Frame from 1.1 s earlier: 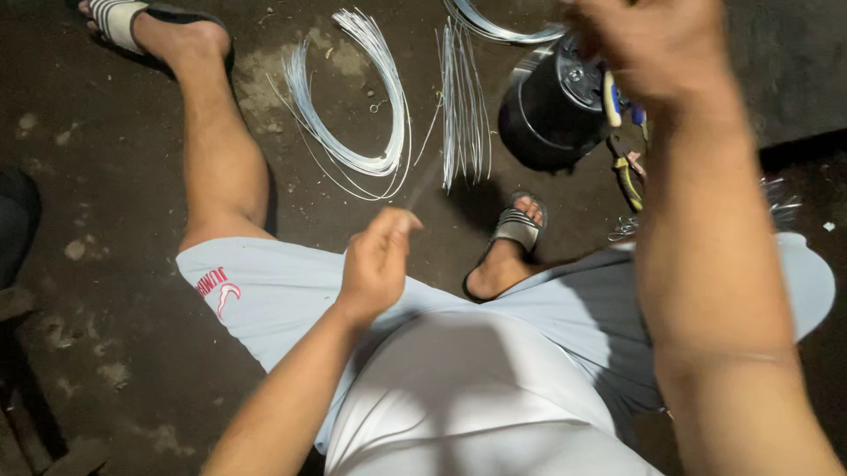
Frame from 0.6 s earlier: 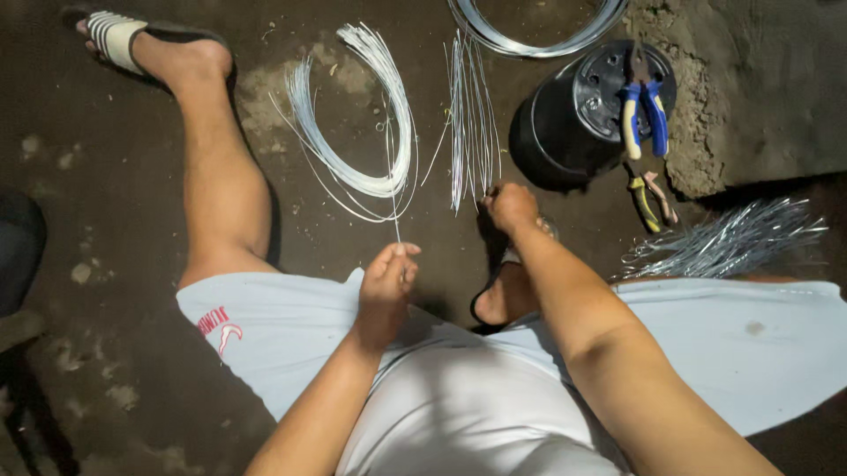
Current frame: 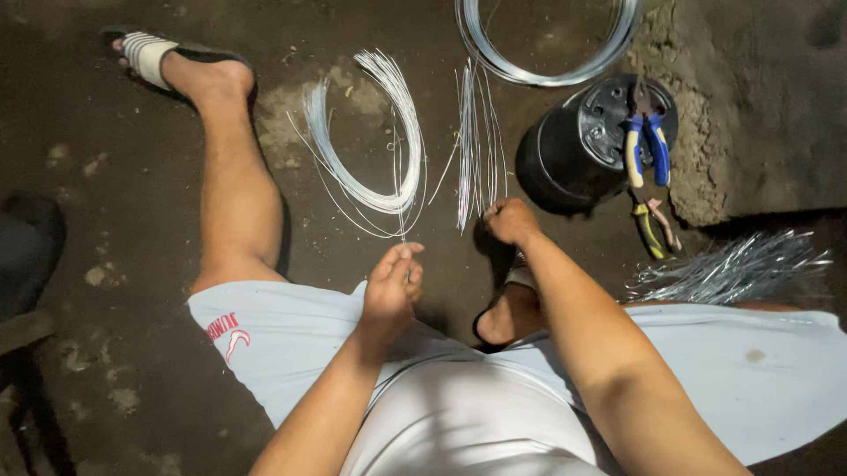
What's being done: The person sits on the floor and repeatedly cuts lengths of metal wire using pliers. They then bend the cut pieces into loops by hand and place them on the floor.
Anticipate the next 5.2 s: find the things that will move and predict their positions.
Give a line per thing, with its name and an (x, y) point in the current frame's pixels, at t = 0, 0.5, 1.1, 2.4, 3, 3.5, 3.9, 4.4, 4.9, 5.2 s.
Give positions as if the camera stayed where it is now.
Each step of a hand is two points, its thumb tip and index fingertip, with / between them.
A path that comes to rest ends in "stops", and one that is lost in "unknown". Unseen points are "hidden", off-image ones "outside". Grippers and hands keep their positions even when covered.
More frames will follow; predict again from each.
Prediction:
thin metal wire strands: (398, 198) (362, 179) (375, 196) (413, 216) (401, 221) (399, 221) (406, 216) (509, 251) (526, 290) (480, 286)
single straight metal wire: (500, 143) (427, 160) (414, 221) (427, 227) hidden hidden hidden hidden hidden hidden
left hand: (407, 254)/(420, 250) (380, 248)/(402, 246) (388, 265)/(410, 264) (416, 249)/(441, 240) (405, 254)/(429, 243) (402, 254)/(427, 245) (410, 262)/(431, 259) (432, 335)/(441, 338) (434, 351)/(436, 376) (449, 318)/(443, 301)
right hand: (487, 215)/(490, 215) (491, 282)/(486, 286) (483, 318)/(478, 319) (450, 314)/(449, 316) (450, 307)/(448, 316) (436, 343)/(433, 336) (435, 355)/(433, 343) (585, 222)/(559, 187) (592, 251)/(591, 250) (547, 241)/(546, 240)

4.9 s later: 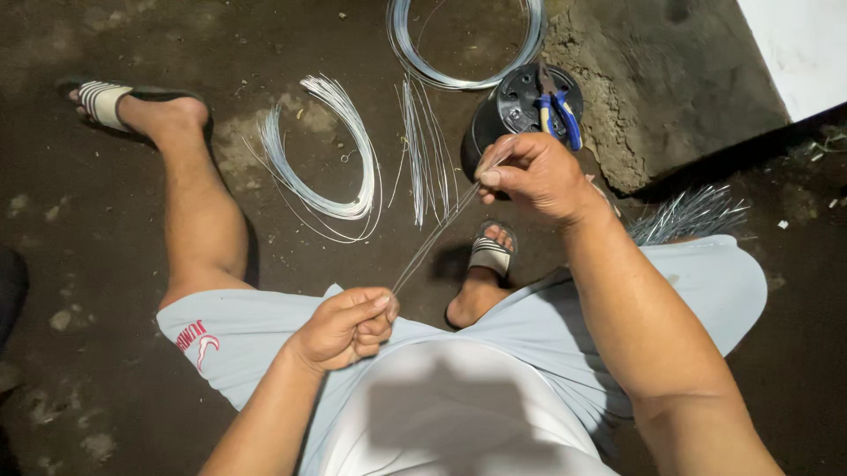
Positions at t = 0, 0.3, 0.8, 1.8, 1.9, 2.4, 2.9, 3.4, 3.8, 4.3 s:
thin metal wire strands: (447, 221) (410, 226) (403, 224) (394, 240) (394, 240) (399, 244) (398, 242) (398, 248) (408, 253) (409, 249)
left hand: (382, 295)/(387, 318) (387, 255)/(383, 248) (424, 218)/(426, 206) (411, 233)/(410, 220) (411, 234)/(410, 223) (412, 242)/(410, 231) (411, 241)/(415, 236) (418, 248)/(417, 238) (412, 256)/(415, 247) (420, 250)/(421, 241)
right hand: (490, 174)/(490, 174) (457, 178)/(458, 179) (441, 201)/(446, 205) (463, 191)/(450, 206) (463, 194)/(448, 209) (449, 212)/(445, 215) (444, 234)/(444, 230) (441, 251)/(434, 236) (443, 251)/(440, 256) (451, 250)/(444, 233)

